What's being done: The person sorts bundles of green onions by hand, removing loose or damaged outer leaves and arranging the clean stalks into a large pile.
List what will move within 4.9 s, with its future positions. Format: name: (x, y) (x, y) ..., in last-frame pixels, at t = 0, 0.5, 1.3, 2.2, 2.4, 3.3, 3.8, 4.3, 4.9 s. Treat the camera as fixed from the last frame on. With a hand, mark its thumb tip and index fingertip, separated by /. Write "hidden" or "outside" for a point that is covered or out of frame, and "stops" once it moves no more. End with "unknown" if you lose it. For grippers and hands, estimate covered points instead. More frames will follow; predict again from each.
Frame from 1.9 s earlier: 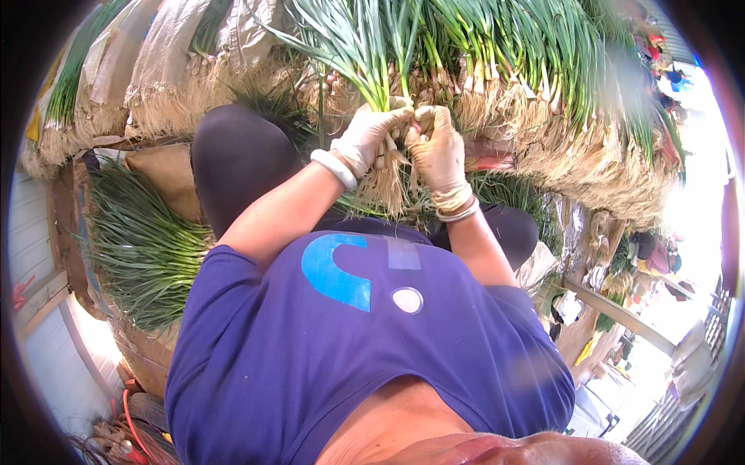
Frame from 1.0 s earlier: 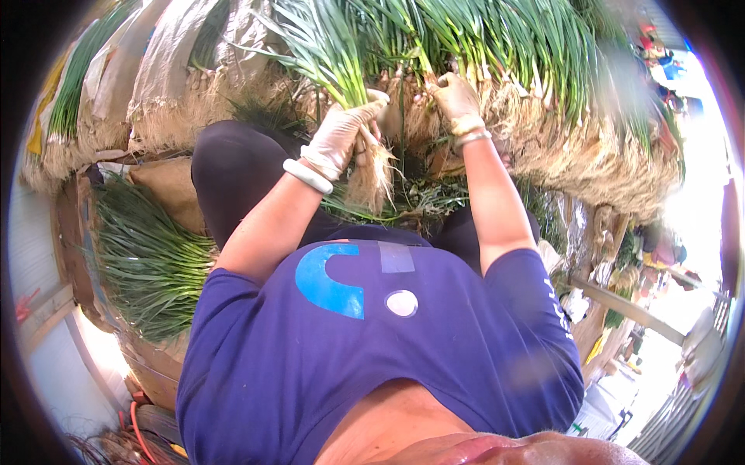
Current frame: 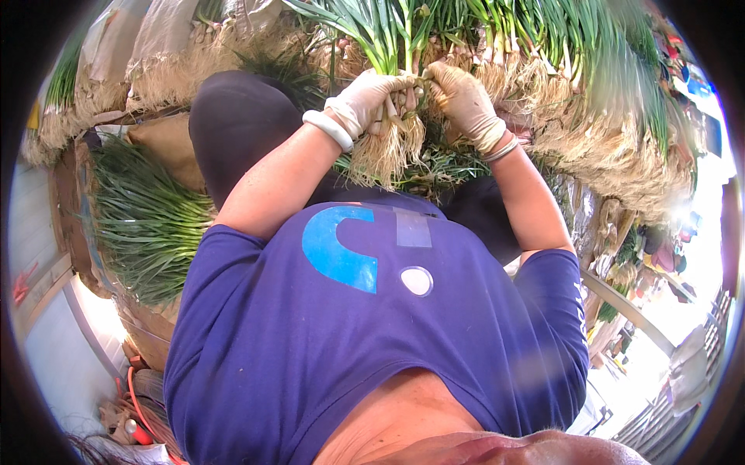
bunch of green onions: (385, 67) (380, 64) (384, 71) (396, 74) (399, 74) (394, 80) (389, 73) (379, 63) (383, 60)
green onion stalk: hidden hidden hidden hidden hidden hidden (441, 56) (610, 69) hidden
left hand: (418, 80)/(415, 95) (409, 72)/(418, 78) (410, 89)/(408, 97) (417, 89)/(420, 100) (418, 84)/(420, 102) (420, 91)/(428, 97) (420, 99)/(425, 93) (415, 88)/(417, 80) (413, 91)/(414, 83)
right hand: (428, 83)/(430, 71) (419, 71)/(427, 80) (427, 79)/(423, 84) (450, 121)/(451, 118) (445, 124)/(446, 107) (486, 193)/(480, 186) (454, 111)/(442, 96) (628, 138)/(620, 122) (525, 56)/(525, 56)

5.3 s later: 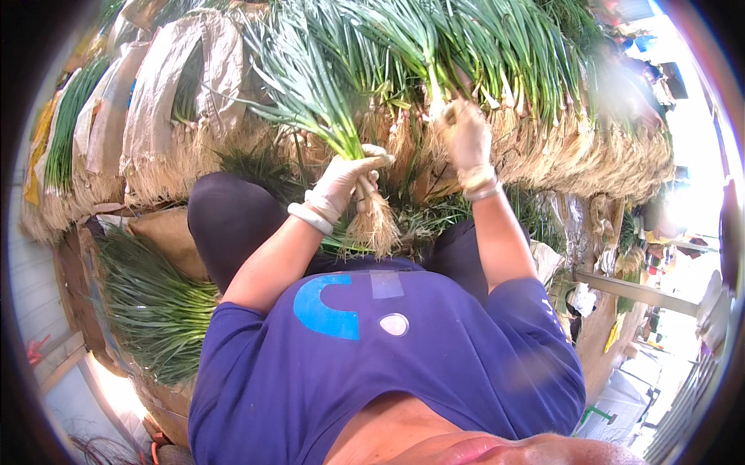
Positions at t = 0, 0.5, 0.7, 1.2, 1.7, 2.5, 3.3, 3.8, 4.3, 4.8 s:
bunch of green onions: (346, 144) (353, 150) (350, 153) (351, 156) (338, 149) (353, 158) (343, 144) (359, 153) (359, 157) (334, 140)
left hand: (386, 159)/(386, 158) (376, 161)/(379, 160) (375, 164)/(377, 164) (373, 165)/(377, 176) (365, 161)/(361, 162) (380, 179)/(375, 184) (375, 164)/(371, 157) (387, 167)/(384, 169) (385, 176)/(383, 178) (362, 146)/(363, 141)
right hand: (437, 116)/(450, 122) (389, 155)/(379, 139) (388, 144)/(385, 140) (376, 139)/(379, 143) (362, 242)/(354, 230) (375, 154)/(379, 154) (461, 76)/(455, 74) (419, 145)/(408, 146) (383, 154)/(380, 161) (402, 205)/(402, 197)

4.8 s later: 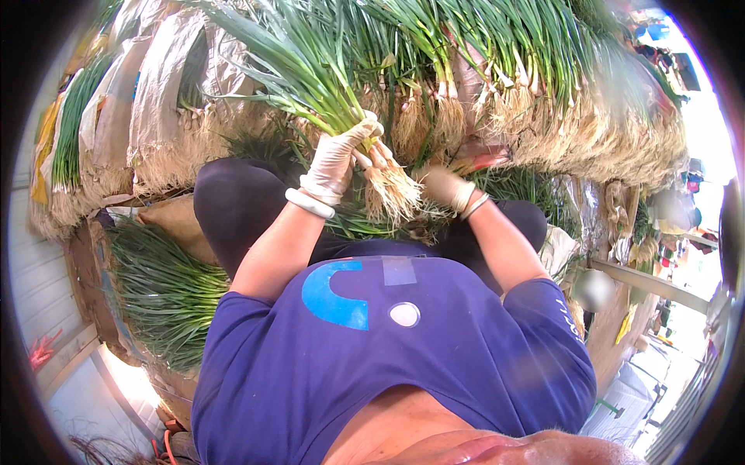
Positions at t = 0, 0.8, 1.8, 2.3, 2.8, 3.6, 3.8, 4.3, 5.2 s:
bunch of green onions: (341, 119) (356, 126) (338, 128) (338, 120) (352, 129) (335, 123) (346, 125) (350, 125) (355, 127)
green onion stalk: hidden hidden hidden hidden (413, 74) (397, 82) hidden hidden hidden
left hand: (371, 124)/(371, 119) (382, 136)/(392, 134) (367, 130)/(364, 131) (369, 130)/(368, 121) (385, 142)/(390, 143) (367, 133)/(379, 125) (373, 136)/(387, 131) (376, 140)/(388, 134) (375, 137)/(388, 128)
right hand: (414, 186)/(415, 177) (405, 113)/(406, 115) (404, 140)/(409, 136) (445, 63)/(457, 49) (405, 105)/(411, 109) (401, 108)/(409, 105) (392, 115)/(390, 119) (376, 118)/(365, 121) (420, 174)/(414, 164)

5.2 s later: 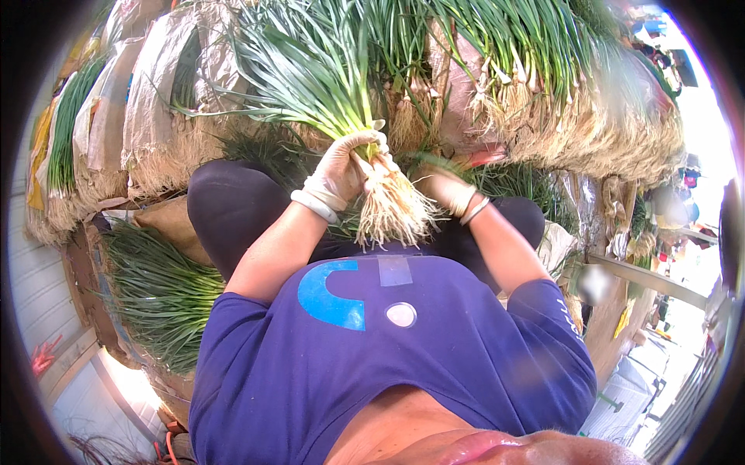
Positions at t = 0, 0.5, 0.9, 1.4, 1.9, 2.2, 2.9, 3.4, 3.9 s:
bunch of green onions: (350, 126) (355, 126) (358, 133) (353, 126) (355, 123) (357, 121) (354, 126) (350, 130) (322, 111)
left hand: (371, 136)/(385, 126) (383, 139)/(395, 133) (384, 147)/(388, 158) (382, 139)/(387, 131) (380, 137)/(384, 132) (383, 136)/(387, 127) (375, 137)/(393, 133) (373, 142)/(387, 137) (349, 124)/(357, 99)
right hand: (417, 172)/(411, 162) (415, 132)/(422, 125) (381, 127)/(386, 125) (420, 160)/(420, 161) (490, 40)/(490, 42) (462, 47)/(473, 49) (382, 94)/(377, 97) (400, 88)/(392, 87) (444, 143)/(441, 128)

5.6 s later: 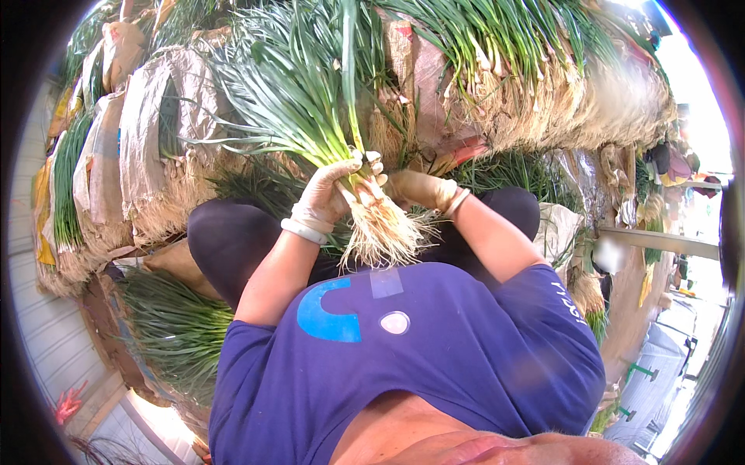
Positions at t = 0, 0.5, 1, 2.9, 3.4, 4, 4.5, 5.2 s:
bunch of green onions: (336, 151) (317, 150) (332, 138) (391, 148) (388, 146) (359, 134) (365, 127) (392, 143)
left hand: (355, 164)/(372, 155) (340, 158)/(348, 141) (354, 150)/(361, 126) (403, 161)/(413, 157) (416, 166)/(429, 168) (389, 148)/(401, 129) (380, 140)/(398, 125) (403, 153)/(419, 148)
right hand: (390, 183)/(384, 183) (421, 119)/(422, 107) (435, 86)/(444, 70) (395, 136)/(384, 142) (409, 112)/(413, 106) (407, 200)/(398, 187) (466, 75)/(476, 73) (444, 184)/(433, 176)

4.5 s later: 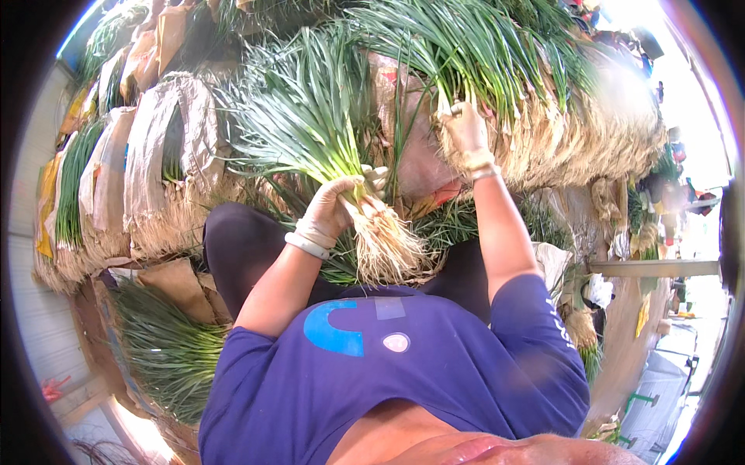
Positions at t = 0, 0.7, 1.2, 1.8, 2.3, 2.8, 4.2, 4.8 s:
bunch of green onions: (341, 169) (365, 184) (362, 191) (363, 190) (373, 188) (319, 199) (320, 195) (300, 171)
green onion stalk: hidden hidden hidden hidden hidden hidden (398, 116) (399, 143)
left hand: (353, 181)/(372, 167) (375, 193)/(391, 189) (369, 205)/(390, 202) (367, 202)/(391, 195) (369, 199)/(390, 184) (319, 216)/(344, 182) (298, 194)/(357, 157) (299, 165)/(328, 157)
right hand: (442, 117)/(453, 115) (415, 223)/(405, 215) (388, 169)/(371, 164) (431, 160)/(436, 151) (401, 205)/(405, 199) (412, 120)/(419, 125) (411, 139)/(419, 136) (413, 179)/(416, 178)

